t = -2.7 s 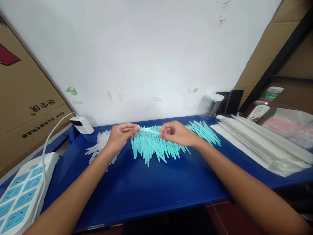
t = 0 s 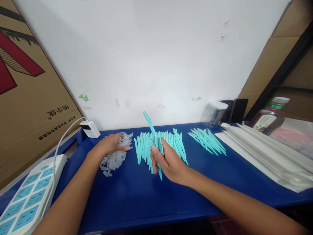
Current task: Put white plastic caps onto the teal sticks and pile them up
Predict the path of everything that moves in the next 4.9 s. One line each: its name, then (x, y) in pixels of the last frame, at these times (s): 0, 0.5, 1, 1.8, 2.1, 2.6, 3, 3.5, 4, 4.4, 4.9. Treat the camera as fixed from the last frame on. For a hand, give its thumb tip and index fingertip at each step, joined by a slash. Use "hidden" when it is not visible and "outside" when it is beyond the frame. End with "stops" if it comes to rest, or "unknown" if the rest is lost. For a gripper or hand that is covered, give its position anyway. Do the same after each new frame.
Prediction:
bunch of teal sticks: (156, 140) (151, 159) (157, 156) (157, 160) (161, 156) (160, 159) (160, 161) (162, 161) (161, 159) (162, 156) (165, 155)
right hand: (150, 152)/(152, 155) (140, 171)/(148, 169) (148, 158)/(150, 166) (147, 158)/(155, 175) (151, 154)/(152, 167) (147, 159)/(159, 171) (147, 159)/(153, 170) (147, 159)/(160, 171) (149, 156)/(153, 171) (150, 155)/(157, 168) (153, 153)/(155, 166)

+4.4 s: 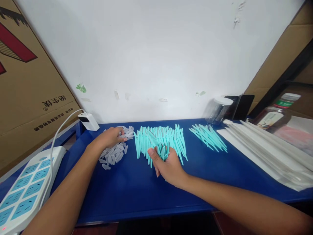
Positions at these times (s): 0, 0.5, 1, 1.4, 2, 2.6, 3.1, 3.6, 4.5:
bunch of teal sticks: (162, 151) (165, 150) (164, 150) (156, 155) (158, 142) (162, 133) (162, 135) (159, 136) (159, 138)
left hand: (127, 139)/(123, 136) (127, 139)/(123, 136) (127, 139)/(123, 136) (127, 139)/(124, 136) (125, 135)/(121, 137) (130, 121)/(129, 121) (127, 121)/(121, 129) (134, 135)/(128, 139) (146, 130)/(147, 129)
right hand: (150, 150)/(156, 163) (152, 148)/(155, 161) (151, 152)/(155, 163) (144, 156)/(157, 166) (150, 146)/(156, 150) (156, 138)/(162, 142) (155, 139)/(161, 144) (155, 142)/(160, 136) (157, 140)/(161, 152)

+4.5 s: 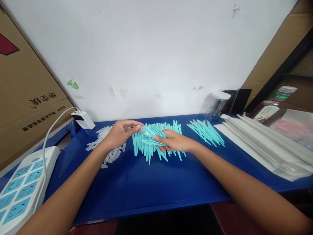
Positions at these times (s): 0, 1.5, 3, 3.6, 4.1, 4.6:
bunch of teal sticks: (156, 134) (157, 133) (155, 134) (157, 132) (158, 127) (158, 127)
left hand: (142, 127)/(143, 126) (144, 133)/(144, 129) (145, 132)/(143, 135) (132, 124)/(136, 122) (137, 122)/(133, 134) (143, 131)/(143, 132)
right hand: (153, 136)/(159, 148) (155, 134)/(163, 148) (154, 136)/(162, 149) (156, 133)/(160, 138) (158, 128)/(164, 134) (158, 127)/(163, 134)

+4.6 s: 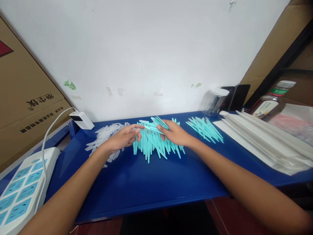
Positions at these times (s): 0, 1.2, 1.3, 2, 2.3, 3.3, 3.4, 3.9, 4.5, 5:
white plastic cap: (138, 130) (142, 127) (142, 128) (147, 131) (149, 132) hidden hidden hidden hidden hidden
left hand: (142, 130)/(142, 131) (143, 128)/(141, 127) (142, 127)/(140, 128) (146, 130)/(144, 132) (147, 130)/(145, 134) (139, 123)/(141, 128) (137, 121)/(139, 131) (140, 127)/(141, 129) (140, 123)/(142, 130) (142, 125)/(143, 123)

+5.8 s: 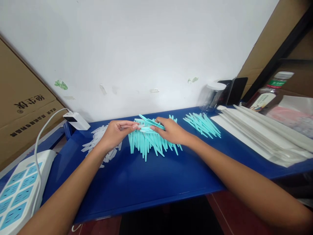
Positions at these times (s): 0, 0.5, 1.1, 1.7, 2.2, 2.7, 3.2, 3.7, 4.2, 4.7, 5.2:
bunch of teal sticks: (152, 125) (152, 124) (152, 124) (150, 127) (149, 126) (152, 124) (155, 118) (154, 118) (155, 117) (154, 118) (151, 122)
white plastic cap: (141, 127) (141, 127) (141, 127) (145, 131) (146, 131) hidden hidden hidden hidden hidden hidden
white plastic cap: hidden hidden hidden hidden hidden hidden hidden hidden (134, 125) (140, 126) (144, 128)
left hand: (139, 126)/(139, 126) (140, 127)/(140, 126) (139, 127)/(139, 126) (144, 132)/(145, 130) (145, 132)/(145, 130) (140, 126)/(137, 126) (137, 126)/(141, 123) (133, 120)/(132, 128) (139, 123)/(138, 130) (142, 126)/(140, 126) (145, 129)/(141, 132)
right hand: (151, 127)/(158, 130) (152, 127)/(157, 128) (152, 127)/(157, 128) (150, 131)/(155, 132) (149, 131)/(155, 132) (153, 125)/(158, 128) (156, 120)/(162, 124) (156, 120)/(162, 124) (156, 120)/(163, 124) (156, 121)/(162, 125) (153, 125)/(157, 126)

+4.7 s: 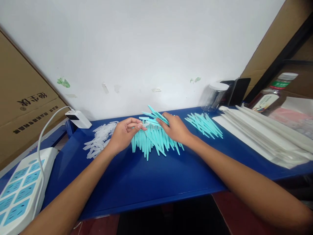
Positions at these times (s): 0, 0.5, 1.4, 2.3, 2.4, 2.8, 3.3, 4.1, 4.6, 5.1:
bunch of teal sticks: (156, 117) (154, 121) (150, 123) (151, 125) (151, 126) (151, 127) (150, 129) (149, 132) stops
white plastic cap: (142, 125) (146, 127) (149, 130) hidden hidden hidden hidden hidden hidden hidden
white plastic cap: hidden hidden hidden (124, 119) (127, 119) (133, 119) (135, 119) stops
left hand: (145, 125)/(142, 125) (147, 128)/(143, 131) (147, 131)/(141, 139) (130, 116)/(125, 110) (130, 116)/(125, 111) (135, 118)/(135, 115) stops
right hand: (158, 120)/(164, 124) (156, 124)/(159, 125) (155, 129)/(156, 127) (155, 128)/(160, 130) (154, 129)/(159, 131) (154, 130)/(158, 132) (153, 132)/(156, 134) (151, 135)/(158, 139) stops

